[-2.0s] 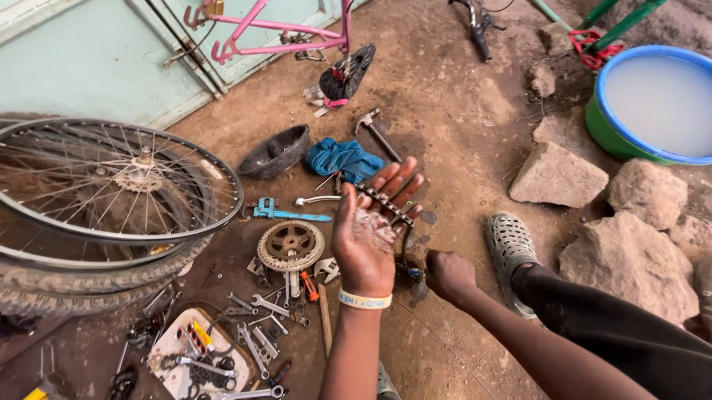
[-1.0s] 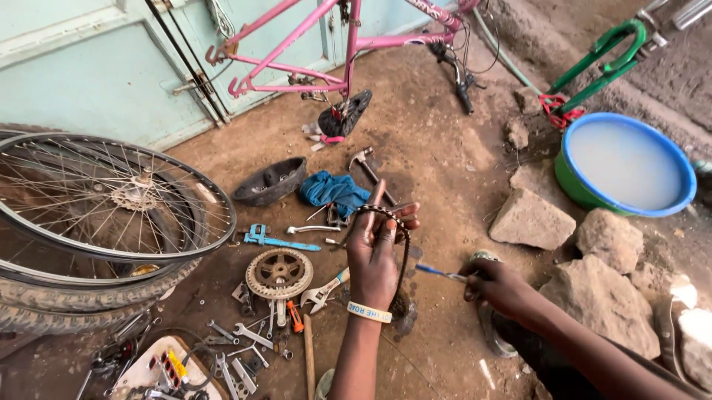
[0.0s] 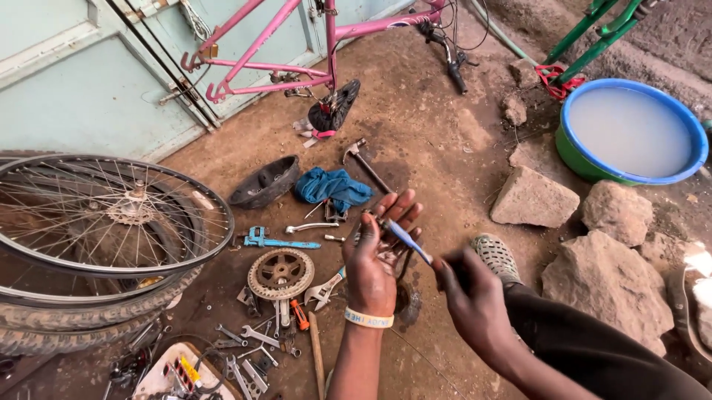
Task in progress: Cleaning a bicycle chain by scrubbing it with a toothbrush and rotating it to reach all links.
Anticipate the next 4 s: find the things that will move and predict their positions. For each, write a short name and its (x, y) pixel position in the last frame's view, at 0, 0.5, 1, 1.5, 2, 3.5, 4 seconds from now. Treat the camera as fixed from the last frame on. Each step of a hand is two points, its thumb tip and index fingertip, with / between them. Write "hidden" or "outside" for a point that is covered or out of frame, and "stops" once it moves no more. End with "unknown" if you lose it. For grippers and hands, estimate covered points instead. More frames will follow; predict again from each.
bicycle chain: (405, 253) (390, 231) (387, 233) (404, 232) (397, 239) (388, 240) (384, 242)
blue toothbrush: (416, 247) (422, 252) (434, 248) (436, 220) (414, 244) (405, 253) (413, 265)
left hand: (368, 215)/(394, 196) (366, 217)/(399, 200) (347, 217)/(380, 195) (387, 223)/(410, 203) (374, 220)/(400, 200) (362, 223)/(389, 200) (348, 224)/(372, 198)
right hand: (437, 265)/(439, 276) (442, 272)/(447, 280) (442, 268)/(435, 269) (416, 234)/(414, 247) (427, 258)/(436, 270) (420, 270)/(430, 281) (428, 282)/(431, 294)

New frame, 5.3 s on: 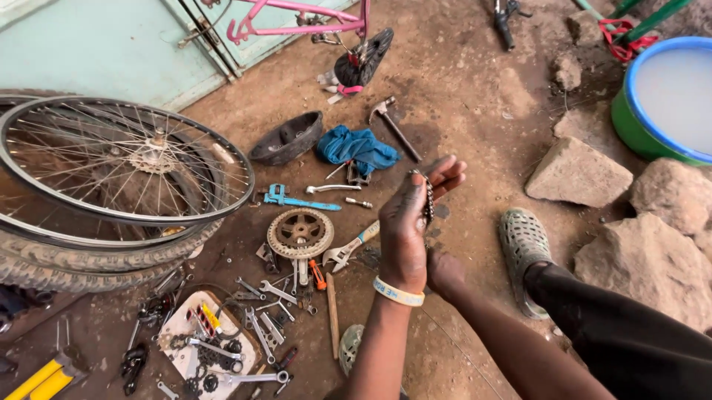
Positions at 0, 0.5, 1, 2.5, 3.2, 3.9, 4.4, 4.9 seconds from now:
bicycle chain: (429, 200) (411, 207) (425, 209) (447, 212) (450, 221) (452, 213) (451, 225) (433, 214)
blue toothbrush: hidden (442, 267) (453, 213) (460, 202) (454, 216) (440, 199) (445, 213) (456, 238)
left hand: (419, 179)/(451, 160) (388, 176)/(417, 148) (398, 184)/(420, 157) (428, 204)/(441, 167) (417, 190)/(449, 167) (425, 197)/(469, 175) (415, 194)/(457, 171) (404, 192)/(444, 169)
right hand: (432, 264)/(436, 257) (461, 261)/(461, 265) (477, 235)/(474, 247) (477, 226)/(470, 233) (474, 241)/(476, 253) (464, 233)/(471, 247) (469, 240)/(479, 255) (474, 256)/(484, 276)

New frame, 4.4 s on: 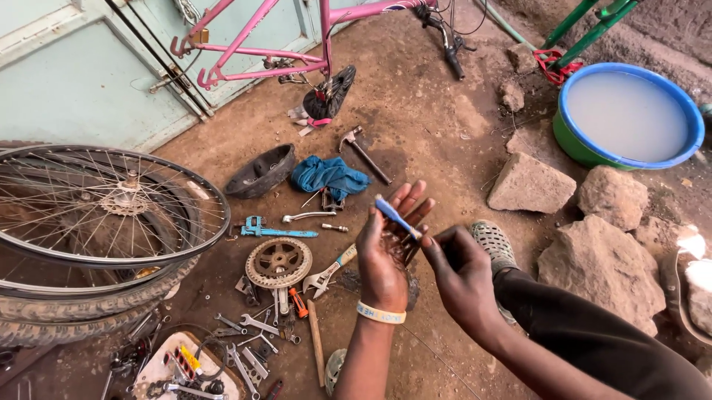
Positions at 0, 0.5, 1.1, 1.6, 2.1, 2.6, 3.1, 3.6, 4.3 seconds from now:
bicycle chain: (405, 233) (389, 225) (375, 218) (408, 224) (404, 221) (404, 221) (402, 224) (392, 225) (379, 222)
blue toothbrush: (403, 223) (415, 245) (430, 246) (405, 219) (417, 236) (453, 211) (454, 200) (411, 276) hidden
left hand: (371, 208)/(406, 186) (362, 207)/(396, 185) (314, 207)/(365, 177) (362, 209)/(409, 184) (356, 205)/(403, 179) (342, 205)/(388, 173) (377, 211)/(405, 181) (361, 208)/(392, 179) (358, 204)/(389, 176)
right hand: (426, 245)/(435, 259) (432, 260)/(442, 277) (445, 268)/(447, 284) (427, 239)/(431, 249) (437, 252)/(437, 263) (421, 244)/(419, 240) (447, 222)/(427, 228) (421, 280)/(426, 277) (403, 277)/(405, 272)

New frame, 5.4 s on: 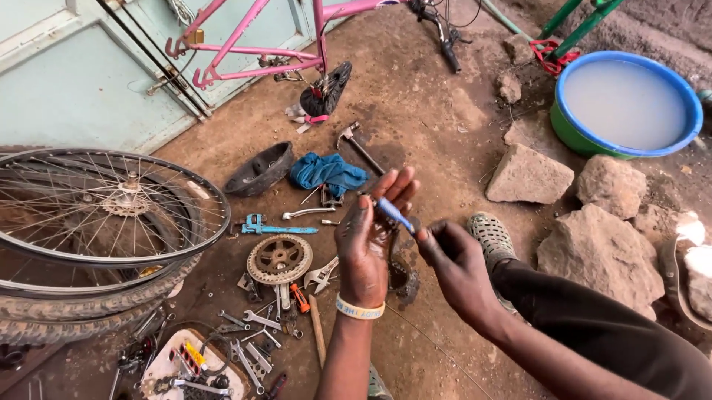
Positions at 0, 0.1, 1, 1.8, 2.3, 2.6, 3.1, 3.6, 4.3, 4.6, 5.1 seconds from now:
bicycle chain: (395, 228) (399, 224) (447, 195) (417, 243) (403, 251) (411, 248) (398, 247) (399, 247) (403, 242) (402, 239) (412, 240)
blue toothbrush: (403, 220) (398, 211) (454, 216) (414, 235) (407, 251) (406, 230) (399, 237) (416, 256) (471, 259) (434, 240) (438, 229)
left hand: (365, 200)/(394, 171) (370, 198)/(400, 169) (432, 186)/(454, 136) (389, 233)/(420, 201) (382, 229)/(411, 207) (395, 233)/(426, 215) (375, 225)/(406, 205) (368, 217)/(399, 199) (369, 213)/(400, 194) (363, 210)/(384, 184) (399, 218)/(421, 208)
right hand: (420, 234)/(421, 249) (418, 227)/(417, 242) (470, 223)/(465, 230) (436, 242)/(440, 252) (426, 276)/(427, 288) (425, 256)/(427, 266) (422, 257)/(429, 271) (437, 275)/(445, 289) (475, 282)/(483, 300) (411, 265)/(413, 258) (414, 251)/(415, 246)

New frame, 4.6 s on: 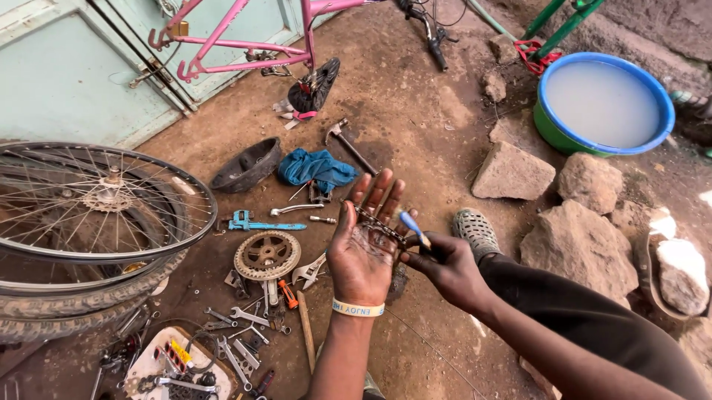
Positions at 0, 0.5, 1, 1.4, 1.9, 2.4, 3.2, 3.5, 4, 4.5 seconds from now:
bicycle chain: (387, 231) (397, 231) (378, 231) (384, 228) (370, 229) (384, 239) (366, 235) (365, 243) (392, 234) (408, 220)
blue toothbrush: (418, 232) (423, 221) (424, 211) (408, 253) (416, 213) (446, 197) (420, 246) (416, 254) (433, 181) (470, 166)
left hand: (349, 202)/(370, 177) (384, 210)/(406, 200) (347, 208)/(374, 186) (344, 203)/(368, 181) (330, 198)/(351, 175) (326, 203)/(348, 190) (301, 195)/(320, 178) (304, 195)/(323, 179) (351, 197)/(376, 196) (381, 209)/(402, 214)
right hand: (396, 256)/(398, 250) (399, 242)/(400, 237) (413, 252)/(413, 244) (387, 275)/(394, 263) (403, 247)/(401, 243) (419, 226)/(419, 235) (446, 266)/(444, 255) (442, 270)/(441, 265) (412, 227)/(416, 222) (439, 206)/(432, 193)

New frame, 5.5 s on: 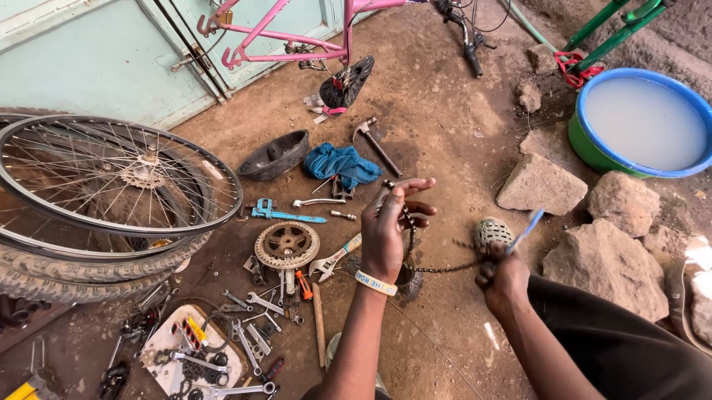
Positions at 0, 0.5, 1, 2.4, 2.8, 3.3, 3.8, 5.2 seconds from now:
bicycle chain: (411, 244) (412, 231) (412, 227) (411, 219) (406, 217) (420, 220) (415, 217) (437, 236)
blue toothbrush: (521, 236) (446, 268) (430, 253) hidden (437, 266) (427, 217) (434, 234) (444, 240)
left hand: (398, 187)/(424, 182) (388, 184)/(415, 174) (389, 184)/(415, 172) (399, 197)/(423, 185) (389, 196)/(416, 184) (400, 202)/(430, 186) (403, 207)/(433, 185) (411, 205)/(444, 201)
right hand: (492, 249)/(493, 247) (444, 290)/(457, 285) (434, 280)/(428, 274) (405, 274)/(414, 267) (456, 257)/(459, 263) (450, 239)/(455, 252) (455, 257)/(460, 268) (460, 257)/(469, 272)

